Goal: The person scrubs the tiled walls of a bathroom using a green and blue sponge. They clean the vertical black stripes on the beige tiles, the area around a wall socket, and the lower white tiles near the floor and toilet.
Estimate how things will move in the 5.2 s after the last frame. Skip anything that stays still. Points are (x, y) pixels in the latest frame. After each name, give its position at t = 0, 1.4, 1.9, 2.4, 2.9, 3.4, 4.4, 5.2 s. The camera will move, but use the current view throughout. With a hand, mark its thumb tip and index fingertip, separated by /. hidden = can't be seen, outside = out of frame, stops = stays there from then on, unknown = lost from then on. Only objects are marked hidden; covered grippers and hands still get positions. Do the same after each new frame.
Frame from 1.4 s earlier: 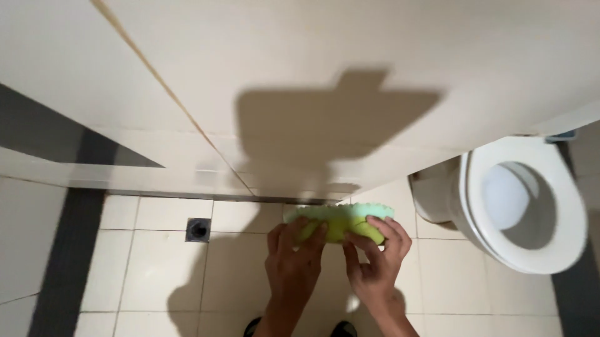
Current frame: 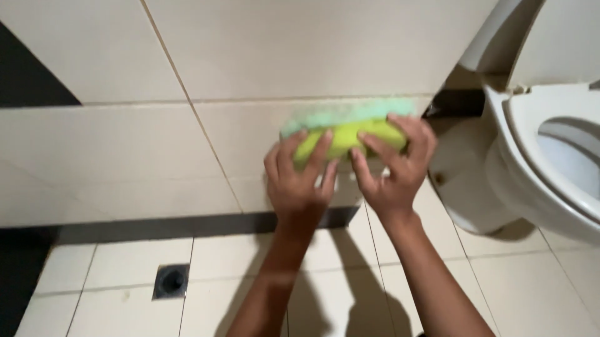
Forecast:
green and blue sponge: (349, 134) (331, 161) (337, 162) (326, 172) (328, 159) (322, 191) (335, 177) (298, 177)
left hand: (333, 162)/(329, 135) (317, 177)/(316, 163) (321, 180)/(320, 165) (311, 181)/(314, 173) (316, 174)/(313, 158) (310, 201)/(312, 189) (320, 191)/(321, 175) (286, 192)/(282, 173)
right hand: (357, 147)/(364, 136) (336, 169)/(340, 157) (342, 175)/(349, 158) (333, 181)/(331, 165) (335, 172)/(342, 152) (328, 202)/(329, 187) (340, 188)/(347, 170) (298, 189)/(300, 177)

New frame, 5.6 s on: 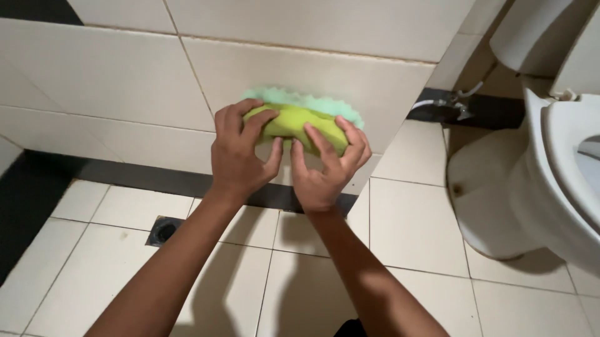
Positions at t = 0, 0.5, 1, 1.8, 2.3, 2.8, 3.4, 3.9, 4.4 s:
green and blue sponge: (295, 120) (301, 41) (309, 117) (272, 79) (270, 107) (264, 81) (259, 70) (259, 89) (260, 102)
left hand: (277, 140)/(274, 111) (277, 64)/(267, 25) (288, 138)/(292, 112) (254, 105)/(245, 72) (256, 128)/(252, 101) (247, 103)/(241, 71) (238, 94)/(233, 62) (240, 109)/(238, 81) (243, 122)/(244, 97)
right hand: (298, 142)/(305, 128) (316, 62)/(331, 25) (317, 137)/(325, 110) (287, 106)/(283, 80) (281, 128)/(278, 101) (292, 111)/(274, 77) (285, 100)/(267, 67) (285, 114)/(269, 83) (275, 128)/(264, 95)

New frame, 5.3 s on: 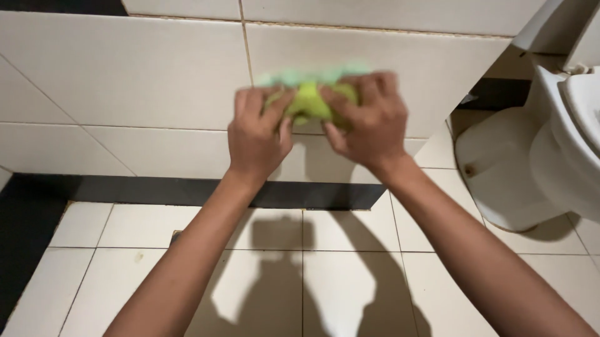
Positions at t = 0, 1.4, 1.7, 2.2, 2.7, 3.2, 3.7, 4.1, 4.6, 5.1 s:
green and blue sponge: (309, 95) (319, 139) (327, 94) (318, 138) (325, 124) (323, 120) (312, 146) (316, 103) (312, 127) (313, 125)
left hand: (288, 119)/(295, 90) (304, 157)/(309, 127) (310, 130)/(314, 85) (294, 151)/(308, 130) (314, 140)/(315, 114) (319, 125)/(315, 102) (305, 152)/(306, 139) (310, 123)/(307, 93) (285, 139)/(302, 122) (283, 132)/(299, 117)
right hand: (330, 120)/(323, 90) (340, 152)/(328, 133) (348, 99)/(336, 88) (337, 144)/(321, 135) (334, 138)/(336, 122) (340, 122)/(325, 107) (317, 160)/(310, 144) (333, 112)/(324, 105) (327, 135)/(315, 130) (334, 135)/(317, 126)

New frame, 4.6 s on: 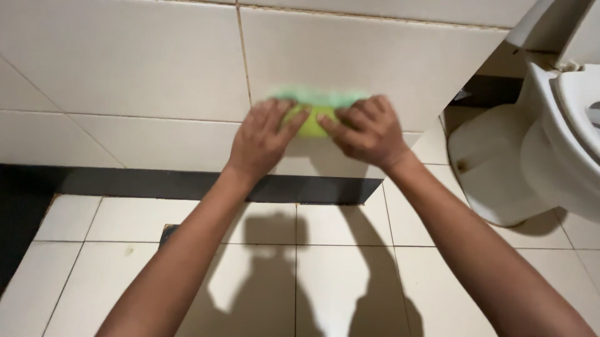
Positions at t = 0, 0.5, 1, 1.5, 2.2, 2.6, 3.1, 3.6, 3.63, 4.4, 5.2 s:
green and blue sponge: (315, 114) (316, 113) (310, 63) (303, 87) (297, 95) (302, 86) (309, 53) (310, 115) (310, 111) (308, 95) (298, 74)
left hand: (287, 127)/(305, 109) (284, 120)/(301, 103) (269, 81)/(289, 48) (266, 100)/(285, 79) (266, 107)/(285, 88) (267, 96)/(286, 69) (267, 83)/(290, 44) (279, 130)/(298, 103) (277, 125)/(296, 98) (274, 103)/(290, 83) (262, 86)/(281, 53)
right hand: (331, 123)/(320, 117) (337, 123)/(320, 114) (341, 85)/(320, 63) (323, 94)/(311, 89) (321, 101)/(306, 97) (329, 97)/(311, 83) (336, 64)/(320, 55) (331, 120)/(317, 113) (331, 114)/(318, 108) (329, 108)/(314, 97) (307, 95)/(297, 77)

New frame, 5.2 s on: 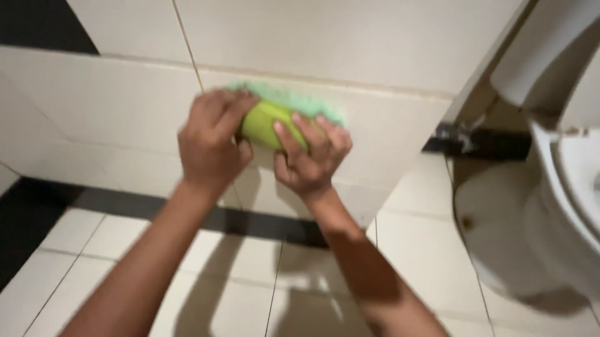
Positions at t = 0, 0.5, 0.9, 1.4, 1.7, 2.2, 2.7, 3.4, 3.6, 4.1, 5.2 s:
green and blue sponge: (277, 120) (286, 101) (216, 118) (123, 59) (117, 66) (146, 123) (157, 130) (161, 137) (168, 144) (173, 143) (154, 119)
left hand: (237, 130)/(254, 99) (244, 108)/(265, 85) (190, 123)/(198, 99) (115, 100)/(78, 35) (104, 104)/(74, 44) (134, 148)/(126, 109) (129, 137)/(135, 115) (145, 148)/(136, 122) (148, 153)/(146, 131) (145, 152)/(146, 125) (120, 135)/(121, 101)
right hand: (290, 142)/(276, 123) (311, 118)/(291, 102) (247, 135)/(218, 113) (185, 90)/(119, 42) (180, 105)/(117, 61) (180, 147)/(143, 123) (189, 161)/(164, 137) (185, 146)/(162, 135) (196, 158)/(170, 146) (202, 160)/(180, 143) (190, 128)/(166, 133)

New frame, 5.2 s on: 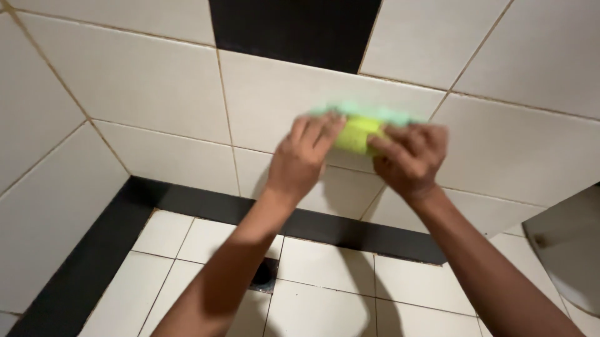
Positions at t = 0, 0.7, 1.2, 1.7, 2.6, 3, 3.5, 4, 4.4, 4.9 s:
green and blue sponge: (359, 130) (322, 164) (309, 146) (329, 105) (333, 114) (315, 154) (342, 156) (363, 133) (358, 171) (362, 124)
left hand: (317, 140)/(340, 115) (291, 167)/(308, 152) (279, 152)/(298, 132) (288, 127)/(306, 89) (292, 122)/(317, 93) (284, 158)/(304, 140) (310, 159)/(330, 143) (318, 145)/(345, 121) (325, 178)/(344, 160) (321, 136)/(343, 110)
right hand: (382, 138)/(374, 142) (338, 176)/(326, 170) (323, 162)/(312, 153) (357, 125)/(337, 107) (358, 135)/(342, 117) (336, 165)/(322, 156) (360, 159)/(363, 162) (378, 147)/(371, 147) (374, 179)/(366, 173) (381, 139)/(370, 129)

